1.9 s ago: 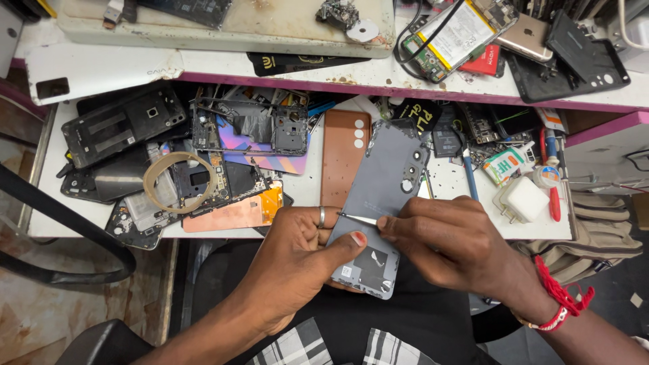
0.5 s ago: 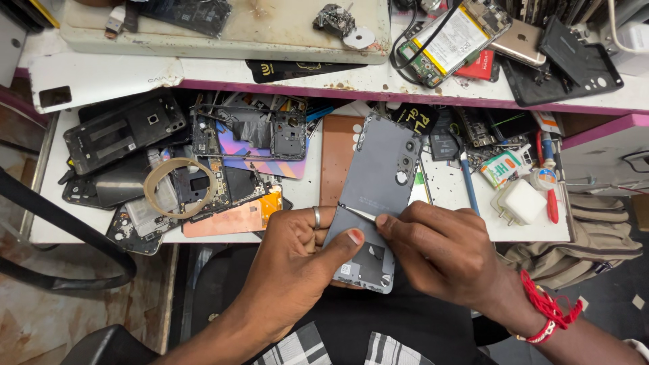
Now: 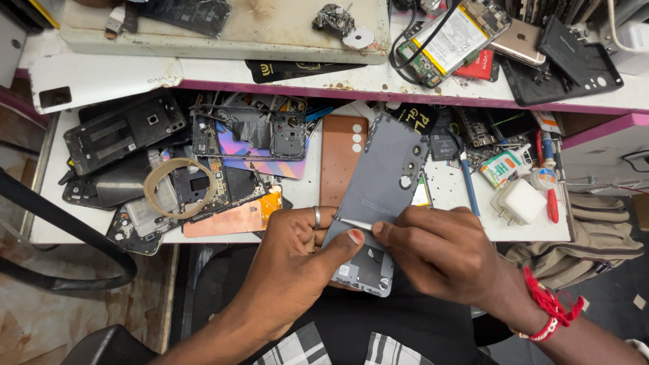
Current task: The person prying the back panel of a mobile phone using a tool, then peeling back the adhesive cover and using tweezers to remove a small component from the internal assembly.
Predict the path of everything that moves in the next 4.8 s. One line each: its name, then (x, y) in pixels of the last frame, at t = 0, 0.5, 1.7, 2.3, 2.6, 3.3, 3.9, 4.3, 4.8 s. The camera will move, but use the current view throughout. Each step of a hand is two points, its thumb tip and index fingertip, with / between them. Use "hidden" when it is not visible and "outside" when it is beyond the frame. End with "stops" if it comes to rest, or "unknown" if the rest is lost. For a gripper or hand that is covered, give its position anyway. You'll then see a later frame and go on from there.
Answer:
grey phone back panel: (378, 203) (377, 206) (371, 204) (369, 206) (369, 206) (369, 206) (308, 179) (369, 255) (368, 283)
metal tweezers: (364, 225) (364, 225) (364, 218) (360, 219) (359, 220) (359, 233) (425, 170) (421, 193) (406, 210)
left hand: (362, 236)/(371, 232) (363, 240)/(373, 237) (359, 237)/(369, 235) (356, 235)/(365, 231) (356, 236)/(365, 236) (356, 241)/(366, 227) (326, 204)/(331, 191) (370, 288)/(380, 264) (362, 233)/(369, 225)
right hand: (385, 237)/(384, 226) (389, 243)/(383, 227) (383, 238)/(380, 217) (375, 238)/(378, 219) (380, 243)/(372, 218) (384, 242)/(383, 230) (413, 187)/(416, 208) (396, 203)/(401, 217) (388, 236)/(396, 246)

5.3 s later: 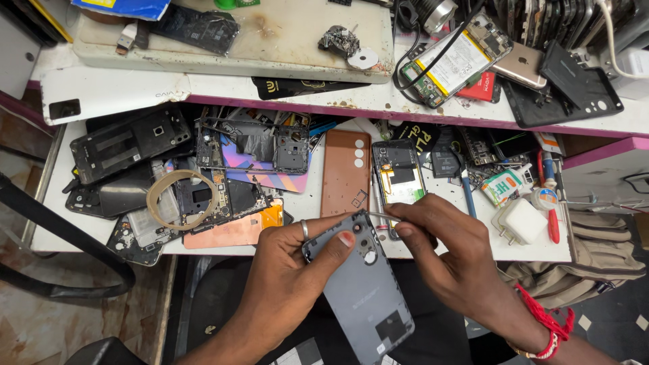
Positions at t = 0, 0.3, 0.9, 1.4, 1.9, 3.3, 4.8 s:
grey phone back panel: (360, 292) (356, 297) (343, 315) (349, 323) (358, 326) (366, 329) (344, 296)
metal tweezers: (389, 217) (381, 224) (378, 233) (388, 233) (410, 236) (463, 171) (417, 224)
left hand: (350, 240)/(356, 226) (346, 238)/(346, 207) (350, 237)/(349, 233) (353, 237)/(357, 235) (358, 244)/(363, 240) (377, 289)/(381, 259) (371, 260)/(374, 233)
right hand: (403, 227)/(395, 210) (392, 236)/(383, 212) (397, 240)/(395, 228) (411, 239)/(412, 232) (432, 230)/(438, 232) (467, 179)/(473, 179) (425, 233)/(420, 228)

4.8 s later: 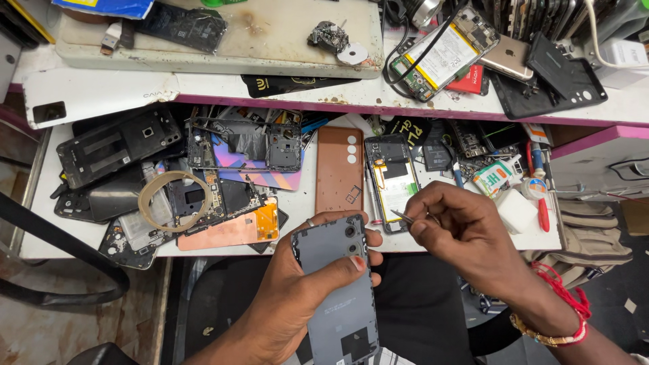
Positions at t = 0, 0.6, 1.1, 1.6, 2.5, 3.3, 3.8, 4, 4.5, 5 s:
grey phone back panel: (338, 294) (340, 297) (337, 291) (327, 280) (320, 280) (332, 289) (331, 287) (324, 284) (331, 262) (330, 269)
metal tweezers: (408, 219) (377, 248) (371, 250) (366, 255) (354, 246) (374, 240) (367, 239) (369, 240) (376, 243) (380, 231)
left hand: (362, 257)/(366, 230) (352, 260)/(365, 233) (358, 254)/(358, 230) (357, 256)/(348, 225) (347, 245)/(336, 218) (343, 232)/(354, 230) (334, 227)/(352, 226) (325, 228)/(340, 219) (373, 271)/(355, 235) (365, 263)/(365, 240)
right hand: (416, 228)/(411, 223) (400, 258)/(380, 233) (393, 261)/(377, 239) (380, 259)/(378, 261) (364, 252)/(356, 248) (363, 247)/(362, 253) (372, 244)/(374, 255) (403, 196)/(394, 200) (388, 227)/(382, 221) (396, 230)/(393, 215)

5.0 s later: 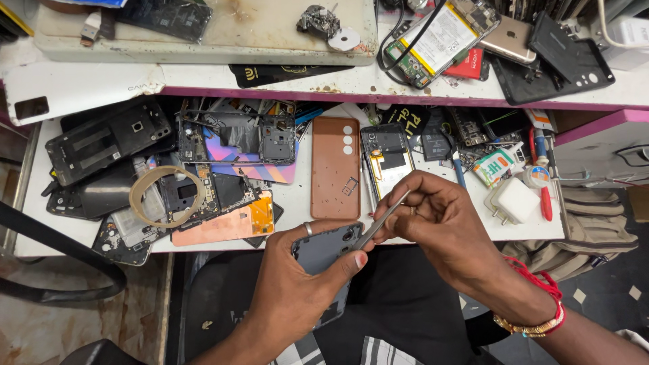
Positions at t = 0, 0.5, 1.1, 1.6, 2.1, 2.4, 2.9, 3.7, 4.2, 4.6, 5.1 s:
grey phone back panel: (329, 262) (321, 249) (320, 251) (319, 274) (319, 272) (320, 276) (317, 282) (332, 296) (334, 295) (342, 290) (339, 279)
metal tweezers: (379, 222) (373, 218) (372, 221) (369, 222) (367, 223) (370, 221) (367, 224) (383, 234) (385, 233) (420, 200) (353, 222)
left hand: (364, 256)/(364, 232) (359, 242)/(357, 223) (357, 246)/(350, 229) (357, 243)/(348, 224) (353, 241)/(342, 227) (349, 240)/(346, 227) (344, 240)/(342, 229) (356, 251)/(356, 240) (359, 251)/(365, 240) (296, 197)/(358, 214) (285, 211)/(347, 210)
right hand: (396, 221)/(392, 206) (397, 217)/(390, 204) (387, 219)/(372, 201) (384, 219)/(367, 200) (386, 220)/(382, 213) (400, 222)/(409, 215) (414, 208)/(447, 208) (421, 203)/(412, 206) (396, 248)/(375, 225) (440, 195)/(402, 192) (384, 245)/(361, 215)

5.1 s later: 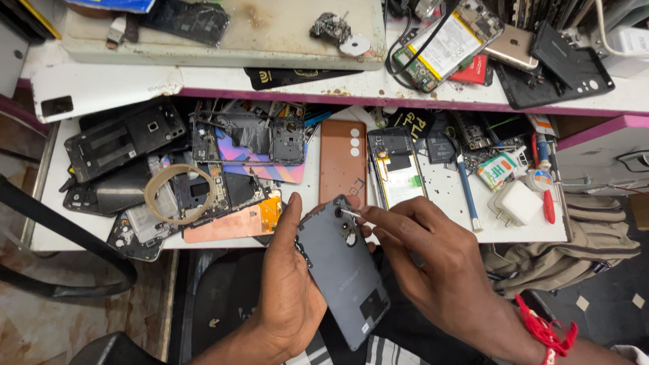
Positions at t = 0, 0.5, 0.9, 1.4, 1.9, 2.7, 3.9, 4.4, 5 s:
grey phone back panel: (343, 272) (338, 270) (331, 264) (334, 264) (339, 260) (337, 259) (345, 260) stops
metal tweezers: (357, 215) (332, 218) (327, 220) (336, 223) (336, 224) (353, 238) (342, 225) stops
left hand: (290, 204)/(351, 205) (287, 205)/(346, 197) (284, 207)/(344, 192) (276, 205)/(343, 192) (278, 201)/(345, 193) (282, 209)/(343, 193) (282, 200)/(353, 197) stops
right hand: (387, 239)/(365, 208) (366, 248)/(342, 216) (357, 254)/(338, 221) (370, 247)/(350, 213) (356, 240)/(353, 225) (348, 253)/(356, 231) (360, 245)/(358, 231) (361, 238)/(362, 227) (360, 240)/(359, 223)

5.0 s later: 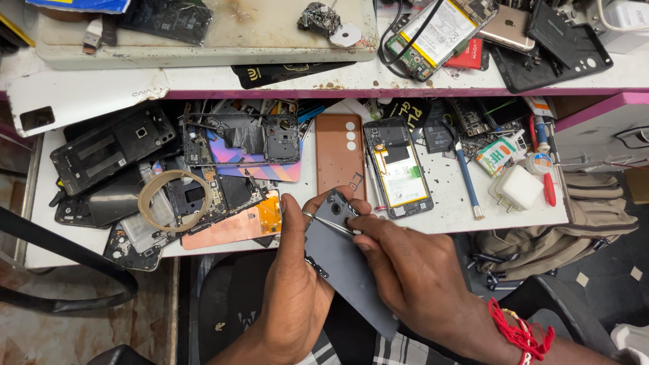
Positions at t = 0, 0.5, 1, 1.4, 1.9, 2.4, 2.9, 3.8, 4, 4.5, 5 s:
metal tweezers: (339, 227) (338, 230) (348, 242) (336, 231) (333, 237) (328, 243) (346, 251) (347, 253) (334, 241) stops
left hand: (276, 204)/(349, 196) (278, 202)/(351, 198) (275, 202)/(346, 198) (274, 202)/(345, 196) (268, 201)/(354, 196) (261, 200)/(366, 191) (263, 204)/(353, 194) (261, 210)/(351, 192) (262, 210)/(349, 193) (255, 210)/(347, 194) (256, 211)/(349, 195)
right hand: (360, 239)/(358, 222) (354, 245)/(356, 230) (348, 265)/(356, 229) (357, 246)/(356, 231) (346, 258)/(347, 232) (347, 268)/(340, 239) (338, 273)/(347, 244) (337, 268)/(350, 241) (353, 254)/(352, 243) (354, 257)/(350, 243) (352, 259)/(351, 243)

